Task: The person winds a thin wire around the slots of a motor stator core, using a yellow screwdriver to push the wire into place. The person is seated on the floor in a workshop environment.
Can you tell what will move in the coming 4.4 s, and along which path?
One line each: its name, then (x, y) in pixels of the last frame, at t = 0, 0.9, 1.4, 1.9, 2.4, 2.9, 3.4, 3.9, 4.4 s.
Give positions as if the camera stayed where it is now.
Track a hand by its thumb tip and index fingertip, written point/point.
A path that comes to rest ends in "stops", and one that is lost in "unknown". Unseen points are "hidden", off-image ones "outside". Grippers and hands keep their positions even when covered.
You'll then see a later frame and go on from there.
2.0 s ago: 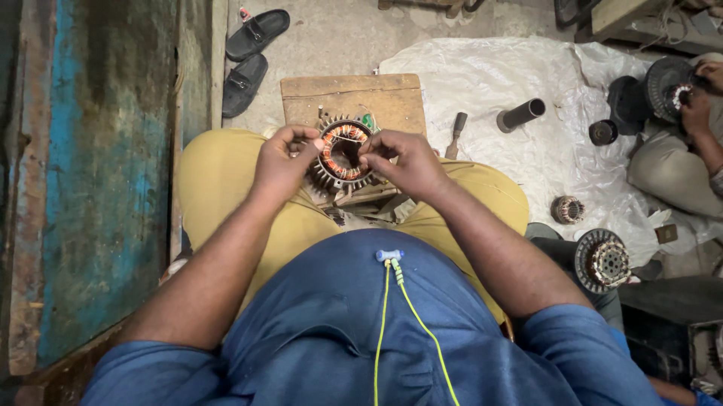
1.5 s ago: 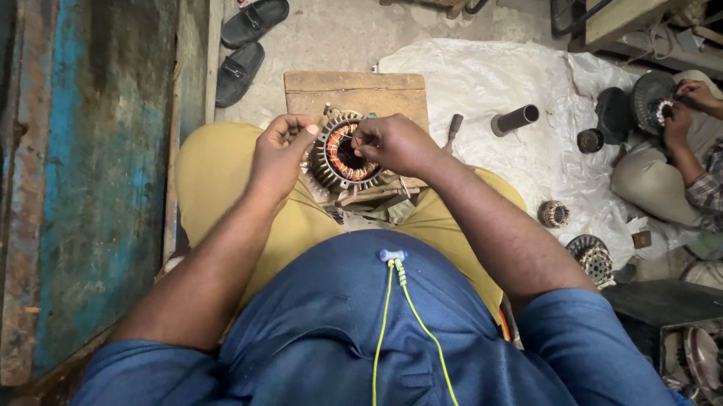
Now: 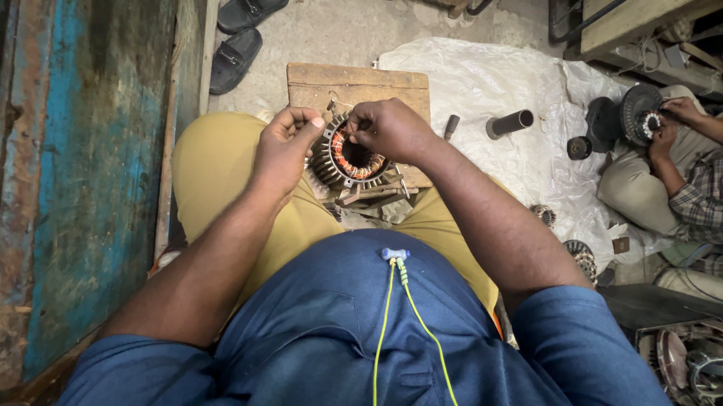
thin white winding wire: (338, 129) (350, 136) stops
right hand: (355, 138)/(354, 131) (365, 152)/(371, 148) (363, 152)/(374, 149) (364, 154)/(373, 155) (364, 157)/(368, 153) (358, 157)/(360, 151) (358, 158)/(363, 154) (354, 151)/(361, 150) (356, 149)/(363, 147)

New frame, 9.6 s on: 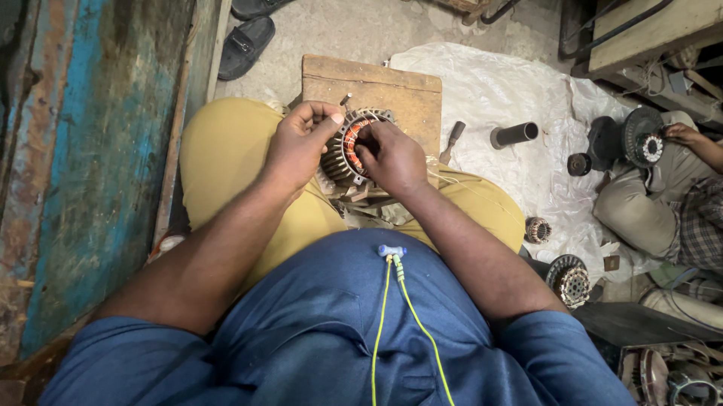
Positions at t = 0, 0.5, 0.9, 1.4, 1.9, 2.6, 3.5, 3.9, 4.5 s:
yellow screwdriver: hidden hidden hidden hidden hidden (420, 153) (420, 153) (413, 155) (442, 151)
thin white winding wire: (365, 117) (367, 118) (367, 118) (368, 117) (365, 118) (388, 118) (408, 139) (406, 145) (405, 149)
left hand: (337, 118)/(338, 116) (338, 119)/(338, 116) (338, 120)/(339, 117) (336, 118)/(336, 116) (336, 119)/(334, 115) (360, 128)/(365, 108) (367, 122)/(367, 113) (370, 116)/(369, 110) (368, 116)/(366, 111)
right hand: (359, 149)/(367, 137) (365, 149)/(365, 139) (366, 146)/(370, 139) (365, 149)/(370, 144) (367, 144)/(371, 139) (365, 140)/(372, 133) (430, 134)/(437, 127) (417, 161)/(416, 154) (445, 152)/(442, 135)

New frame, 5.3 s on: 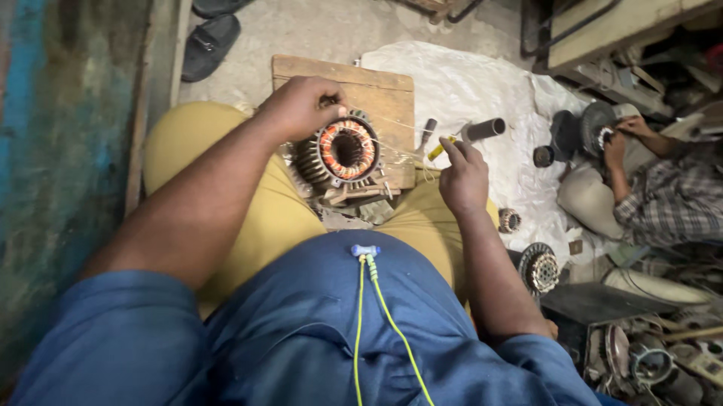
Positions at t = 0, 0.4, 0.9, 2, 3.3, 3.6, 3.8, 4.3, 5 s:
yellow screwdriver: (442, 147) (457, 144) (438, 148) (460, 136) (345, 164) (341, 161) (341, 160) (341, 157) (342, 153)
thin white winding wire: (395, 133) (399, 138) (392, 163) (382, 142) (336, 137) (335, 136) (334, 136) (335, 134) (338, 128)
right hand: (452, 168)/(442, 140) (441, 152)/(449, 141) (440, 157)/(437, 144) (454, 136)/(458, 130) (345, 165)/(339, 152) (344, 162)/(337, 149) (344, 162)/(337, 148) (343, 160)/(336, 146) (345, 156)/(338, 141)

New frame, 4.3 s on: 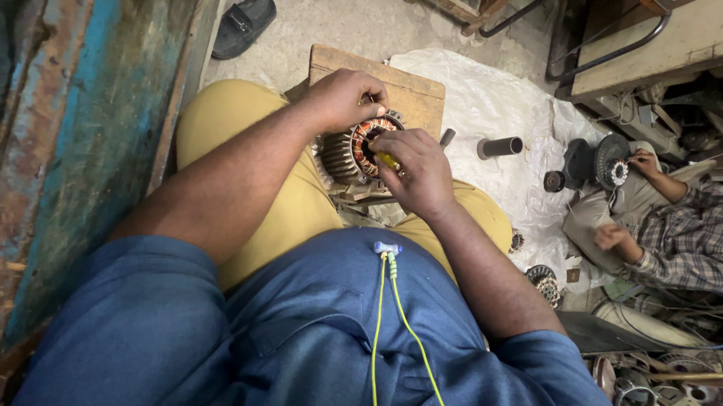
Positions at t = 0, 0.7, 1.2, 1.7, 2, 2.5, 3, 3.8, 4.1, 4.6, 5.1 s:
yellow screwdriver: (385, 158) (386, 153) (392, 146) (404, 138) (409, 132) (408, 134) (409, 135) (419, 143) (441, 155) (467, 157) (434, 134)
thin white winding wire: (368, 134) (372, 129) (373, 128) (375, 127) (376, 127) (376, 127) (377, 126) (389, 130) (422, 159) (381, 138) (385, 134)
left hand: (381, 113)/(381, 104) (381, 113)/(381, 106) (380, 115)/(381, 107) (380, 114)/(379, 107) (377, 110)/(378, 106) (373, 113)/(378, 107) (372, 114)/(379, 108) (365, 128)/(366, 124) (370, 124)/(370, 123) (382, 126)/(387, 117) (382, 101)/(376, 94)
right hand: (380, 161)/(376, 146) (381, 157)/(378, 142) (388, 151)/(388, 138) (397, 143)/(405, 130) (402, 134)/(408, 124) (403, 135)/(407, 127) (404, 136)/(407, 130) (413, 142)/(417, 136) (437, 155)/(439, 149) (468, 156)/(467, 152) (434, 140)/(435, 129)

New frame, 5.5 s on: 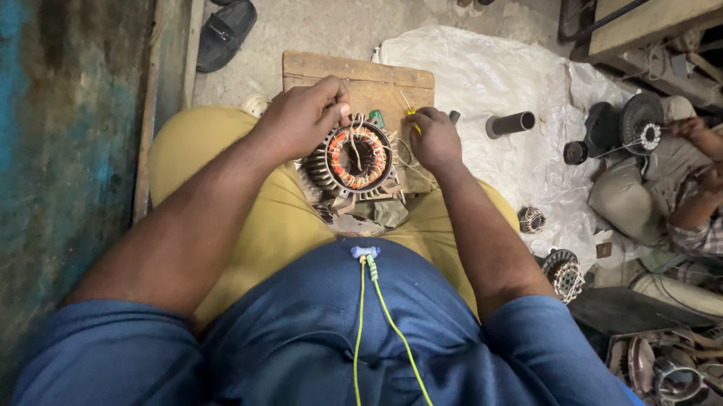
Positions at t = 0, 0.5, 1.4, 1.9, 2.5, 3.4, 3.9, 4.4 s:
yellow screwdriver: (411, 115) (392, 109) (387, 115) stops
thin white winding wire: (355, 143) (355, 140) (349, 136) (372, 145) (364, 160) (432, 214) (358, 148) (345, 143)
right hand: (412, 129)/(408, 119) (402, 119)/(396, 109) (368, 159)/(361, 150) (416, 148)/(416, 143) (565, 237)/(552, 231) (590, 325)/(582, 308) (397, 213)/(395, 199) (351, 171)/(344, 157)

